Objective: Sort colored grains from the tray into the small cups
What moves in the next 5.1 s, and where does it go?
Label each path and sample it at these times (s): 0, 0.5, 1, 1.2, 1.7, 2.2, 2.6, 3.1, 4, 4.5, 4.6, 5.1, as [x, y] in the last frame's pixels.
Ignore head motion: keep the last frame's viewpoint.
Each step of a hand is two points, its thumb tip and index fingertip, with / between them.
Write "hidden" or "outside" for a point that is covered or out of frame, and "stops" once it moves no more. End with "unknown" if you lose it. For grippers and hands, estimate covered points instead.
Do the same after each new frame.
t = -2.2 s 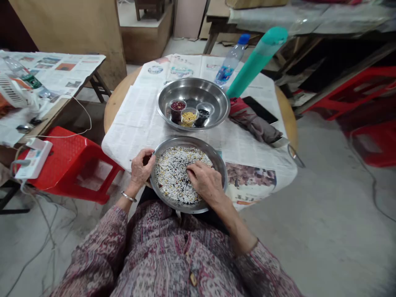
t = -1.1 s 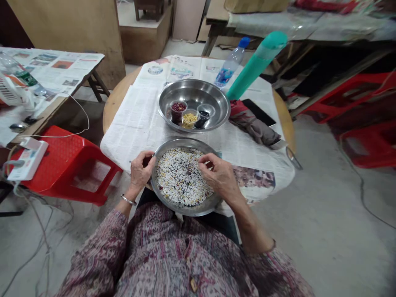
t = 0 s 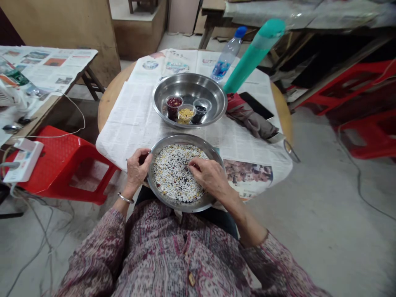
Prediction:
right hand: [190, 166]/[188, 168] [188, 166]/[185, 167] [191, 164]/[187, 164] [188, 165]/[184, 165] [191, 164]/[186, 162] [188, 164]/[183, 165] [188, 165]/[185, 166] [187, 163]/[185, 166] [186, 163]/[184, 165] [182, 164]/[180, 166] stops

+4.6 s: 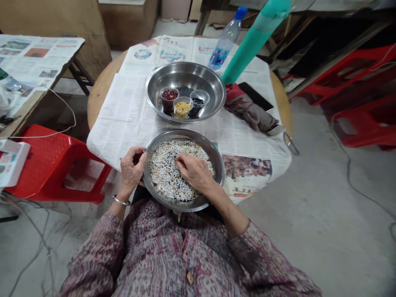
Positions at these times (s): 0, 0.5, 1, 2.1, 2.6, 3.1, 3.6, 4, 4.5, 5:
left hand: [145, 154]/[146, 151] [145, 154]/[146, 151] [145, 154]/[146, 151] [146, 153]/[146, 151] [145, 154]/[146, 152] [145, 154]/[145, 151] [145, 154]/[146, 152] [146, 154]/[147, 149] [142, 154]/[144, 155] [172, 170]/[172, 162]

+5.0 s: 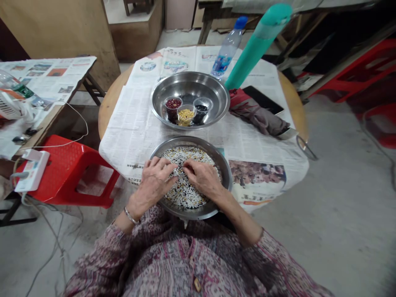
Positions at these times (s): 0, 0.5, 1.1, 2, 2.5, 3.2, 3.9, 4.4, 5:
left hand: [177, 176]/[177, 168] [171, 172]/[173, 171] [176, 167]/[178, 164] [176, 186]/[177, 188] [178, 177]/[180, 178] [179, 169]/[179, 172] [176, 172]/[177, 172] [177, 169]/[177, 172] [174, 180]/[177, 184]
right hand: [184, 168]/[182, 169] [186, 167]/[184, 168] [186, 166]/[184, 167] [184, 167]/[182, 166] [187, 164]/[186, 165] [188, 164]/[185, 166] [189, 162]/[186, 164] [187, 165]/[184, 168] [192, 163]/[193, 166]

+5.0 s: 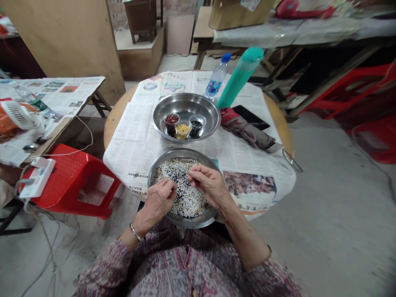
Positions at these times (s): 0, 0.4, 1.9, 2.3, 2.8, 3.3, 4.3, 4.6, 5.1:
left hand: [173, 188]/[175, 192] [174, 188]/[175, 192] [181, 190]/[182, 192] [190, 182]/[192, 179] [191, 197]/[190, 192] [182, 190]/[184, 189] [184, 191]/[186, 190] [183, 191]/[186, 190] [183, 186]/[184, 189]
right hand: [188, 172]/[190, 174] [190, 170]/[191, 176] [200, 190]/[195, 187] stops

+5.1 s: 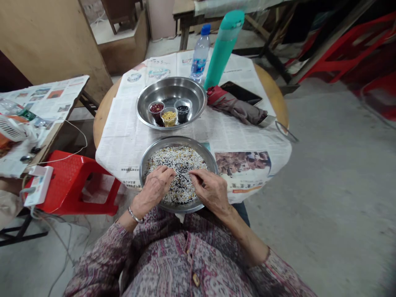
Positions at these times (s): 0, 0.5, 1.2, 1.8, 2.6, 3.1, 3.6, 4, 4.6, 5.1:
pinch of yellow grains: hidden hidden hidden hidden [184, 173] [177, 166] [177, 167] [178, 166] [174, 163] [171, 162]
left hand: [173, 175]/[175, 178] [175, 170]/[177, 171] [178, 172]/[179, 175] [184, 164]/[189, 165] [181, 174]/[183, 179] [173, 168]/[179, 169] [174, 169]/[180, 170] [177, 169]/[180, 169] [175, 165]/[175, 169] [171, 163]/[171, 167]

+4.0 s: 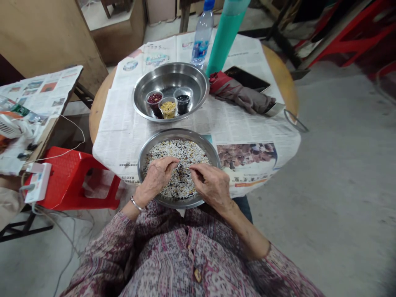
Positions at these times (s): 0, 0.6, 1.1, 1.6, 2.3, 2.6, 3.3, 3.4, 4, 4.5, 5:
pinch of yellow grains: [178, 161] [173, 158] [170, 156] [170, 158] [163, 152] [167, 152] [163, 121] [162, 110] hidden hidden hidden
left hand: [176, 164]/[179, 163] [174, 160]/[174, 164] [170, 158]/[170, 161] [171, 159]/[169, 163] [164, 154]/[166, 155] [163, 153]/[171, 152] [164, 125]/[166, 123] [162, 113]/[165, 114] [163, 101]/[169, 92] [172, 115]/[175, 116] [182, 193]/[184, 176]

